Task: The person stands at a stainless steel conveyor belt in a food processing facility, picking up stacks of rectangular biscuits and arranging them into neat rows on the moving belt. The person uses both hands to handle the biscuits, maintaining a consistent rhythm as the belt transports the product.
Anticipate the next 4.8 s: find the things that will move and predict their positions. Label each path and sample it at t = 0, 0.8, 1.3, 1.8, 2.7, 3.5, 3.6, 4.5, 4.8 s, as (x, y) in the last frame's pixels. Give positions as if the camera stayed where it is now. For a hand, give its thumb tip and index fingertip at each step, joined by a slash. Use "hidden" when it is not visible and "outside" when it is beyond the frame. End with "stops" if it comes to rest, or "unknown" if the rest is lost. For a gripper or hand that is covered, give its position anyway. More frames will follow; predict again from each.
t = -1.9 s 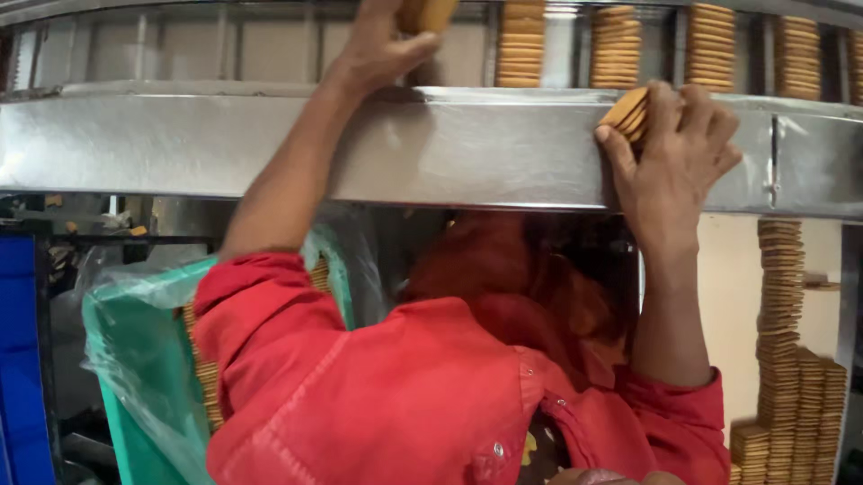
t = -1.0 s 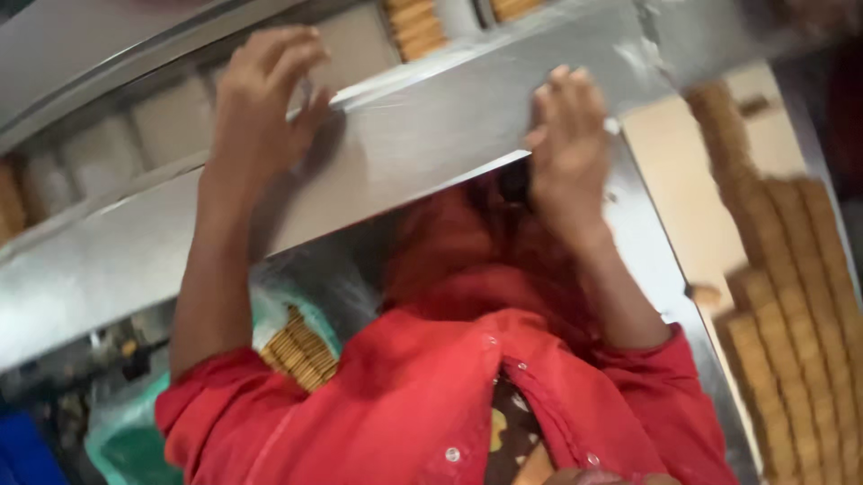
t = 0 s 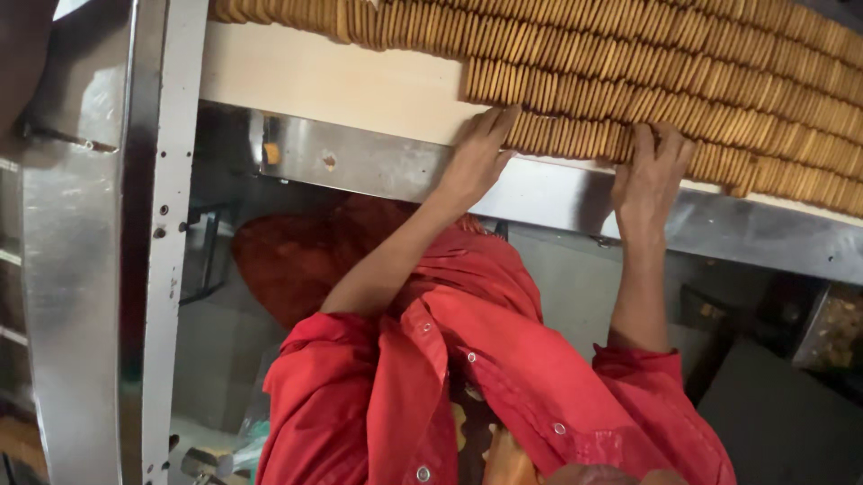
stack of biscuits: (539, 133) (420, 144) (121, 188) hidden hidden hidden hidden hidden hidden
stack of biscuits: (604, 141) (458, 176) (160, 178) (150, 154) hidden hidden hidden hidden hidden
stack of biscuits: hidden hidden hidden hidden (505, 81) (382, 99) (296, 109) hidden hidden
left hand: (508, 151)/(509, 105) (461, 166)/(470, 127) (170, 194)/(130, 156) (137, 172)/(140, 167) (474, 102)/(478, 51) (385, 106)/(384, 78) (302, 121)/(276, 94) unknown
right hand: (621, 171)/(639, 129) (453, 190)/(462, 137) (202, 193)/(167, 141) (232, 108)/(221, 84) (535, 118)/(548, 73) (388, 138)/(394, 87) (303, 140)/(295, 86) (286, 185)/(283, 126) (438, 227)/(437, 181)

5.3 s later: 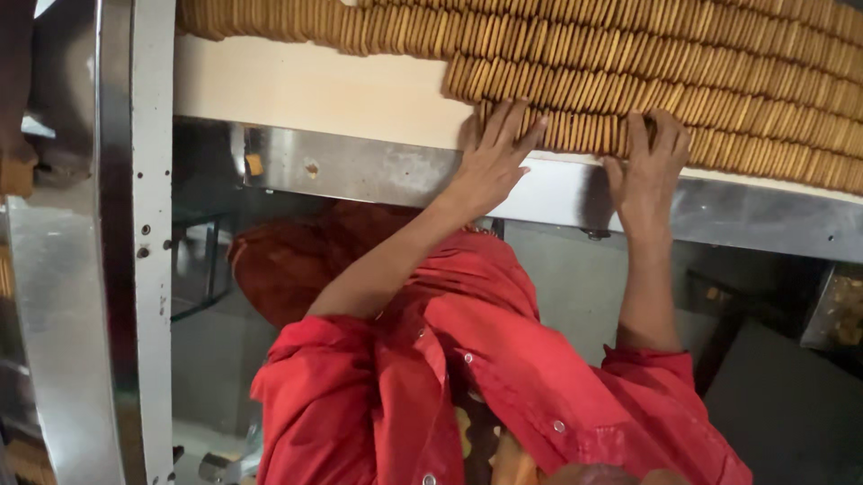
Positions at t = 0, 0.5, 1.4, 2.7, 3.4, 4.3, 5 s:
stack of biscuits: (526, 127) (454, 167) (11, 362) hidden hidden hidden hidden
stack of biscuits: (596, 133) (500, 175) (54, 401) hidden hidden hidden hidden
stack of biscuits: hidden hidden hidden (483, 77) (435, 129) (105, 275) hidden
left hand: (527, 172)/(542, 118) (480, 182)/(480, 131) (111, 298)/(76, 281) (427, 129)/(432, 74) (443, 156)/(435, 105) (99, 277)/(93, 258) (363, 188)/(337, 142)
right hand: (608, 162)/(633, 119) (523, 185)/(520, 143) (188, 308)/(134, 272) (503, 128)/(552, 63) (449, 151)/(444, 107) (159, 163)/(181, 156) (367, 274)/(362, 261)

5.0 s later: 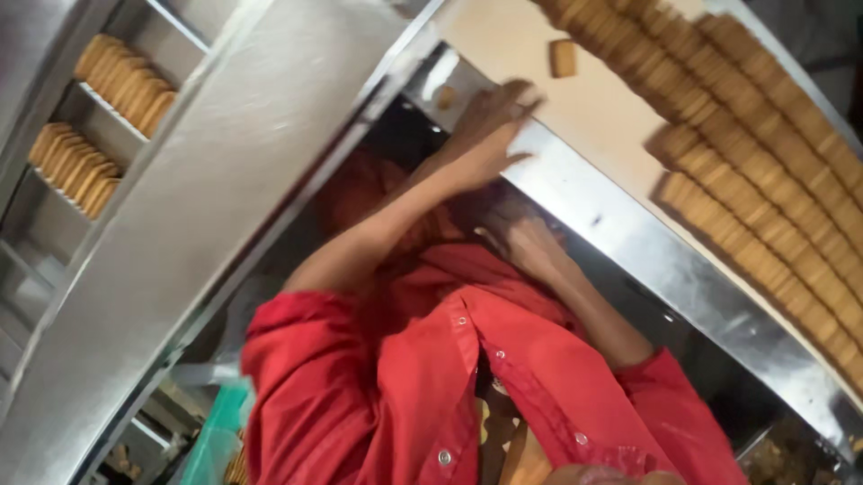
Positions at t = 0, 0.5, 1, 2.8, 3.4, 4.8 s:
single biscuit: (562, 58) (594, 101) hidden hidden hidden hidden
stack of biscuits: (708, 226) (708, 226) (680, 167) hidden hidden hidden
left hand: (530, 148)/(531, 96) (587, 121)/(594, 88) (566, 155)/(600, 121) unknown
right hand: (484, 231)/(482, 217) (697, 215)/(752, 191) (671, 208)/(701, 175) (444, 148)/(460, 88) (657, 161)/(686, 127) outside

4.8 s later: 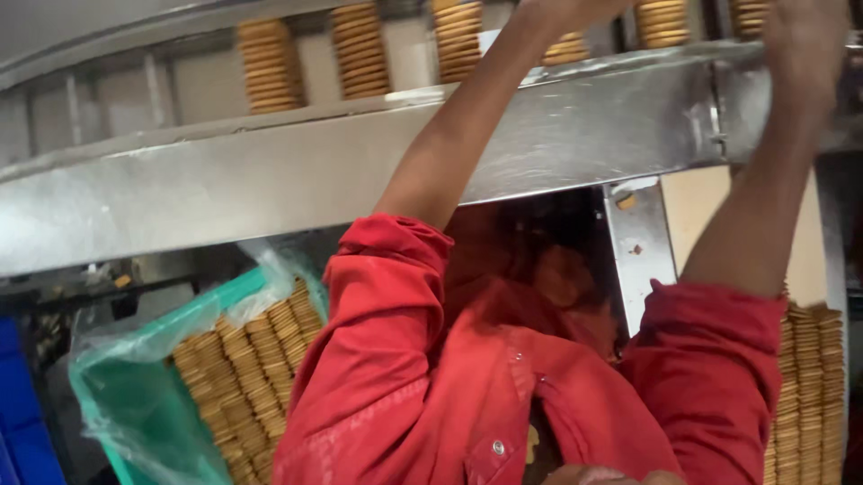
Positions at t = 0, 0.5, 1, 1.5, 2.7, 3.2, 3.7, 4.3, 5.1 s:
stack of biscuits: hidden hidden (854, 361) (854, 361) (774, 143) hidden hidden hidden hidden
stack of biscuits: hidden hidden outside outside (791, 286) hidden hidden hidden hidden
stack of biscuits: hidden hidden hidden hidden hidden hidden hidden (763, 215) (782, 149)
stack of biscuits: hidden hidden hidden hidden hidden hidden hidden (786, 271) (793, 226)
left hand: (660, 11)/(649, 6) (637, 16)/(628, 9) (824, 131)/(826, 121) (698, 292)/(751, 273) (744, 194)/(819, 182) (637, 59)/(631, 51) (767, 205)/(817, 187) (736, 183)/(781, 175) (766, 196)/(829, 193)
right hand: (776, 9)/(782, 7) (699, 89)/(725, 61) (590, 284)/(593, 264) (760, 349)/(813, 360) (734, 275)/(797, 256) unknown

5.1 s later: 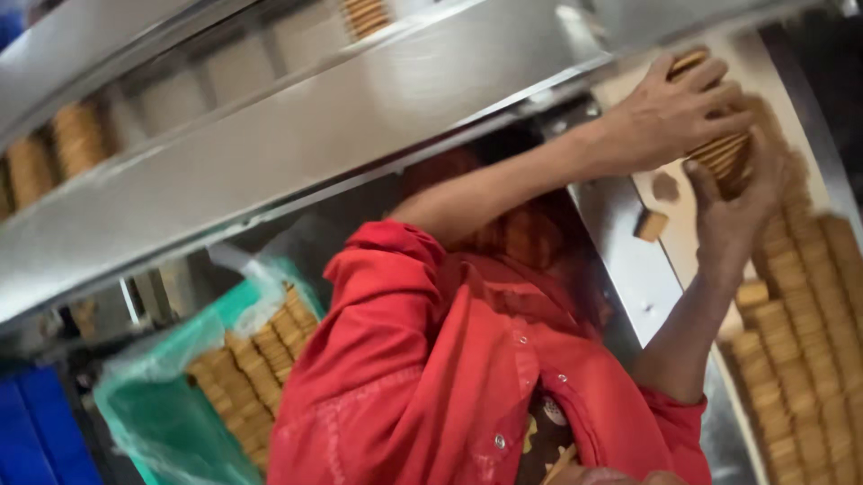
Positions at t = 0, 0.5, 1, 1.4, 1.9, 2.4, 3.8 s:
stack of biscuits: (694, 84) (359, 57) hidden hidden hidden hidden hidden
stack of biscuits: (723, 155) (414, 50) hidden hidden hidden hidden hidden
single biscuit: (651, 225) (651, 225) (651, 225) (620, 144) hidden hidden hidden
stack of biscuits: hidden hidden hidden (751, 282) (751, 282) (686, 245) hidden
left hand: (696, 133)/(750, 114) (371, 66)/(372, 49) (381, 51)/(388, 1) (609, 146)/(637, 113) (665, 186)/(683, 162) (645, 223)/(699, 196) (434, 92)/(440, 44)
right hand: (681, 165)/(743, 128) (418, 74)/(429, 24) (499, 11)/outside (532, 236)/(535, 231) (777, 335)/(846, 334) (707, 295)/(756, 267) (549, 66)/(562, 52)

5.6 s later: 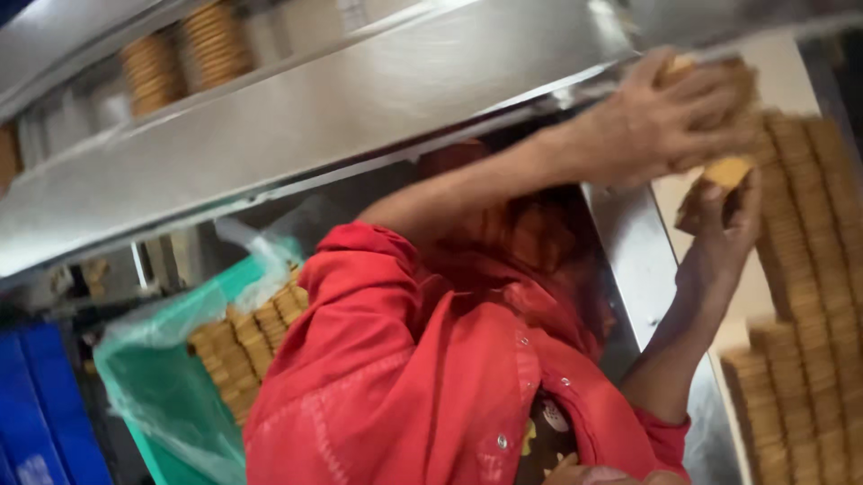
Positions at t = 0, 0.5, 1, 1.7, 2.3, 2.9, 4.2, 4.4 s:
stack of biscuits: hidden hidden hidden (755, 250) (681, 221) (668, 139) hidden hidden
stack of biscuits: hidden hidden hidden (782, 299) (708, 270) (715, 227) hidden hidden
left hand: (692, 159)/(740, 129) (502, 46)/(498, 36) (488, 42)/(499, 9) (683, 249)/(737, 226) (680, 263)/(732, 242) (699, 198)/(738, 184) (314, 37)/(310, 40) (288, 25)/outside

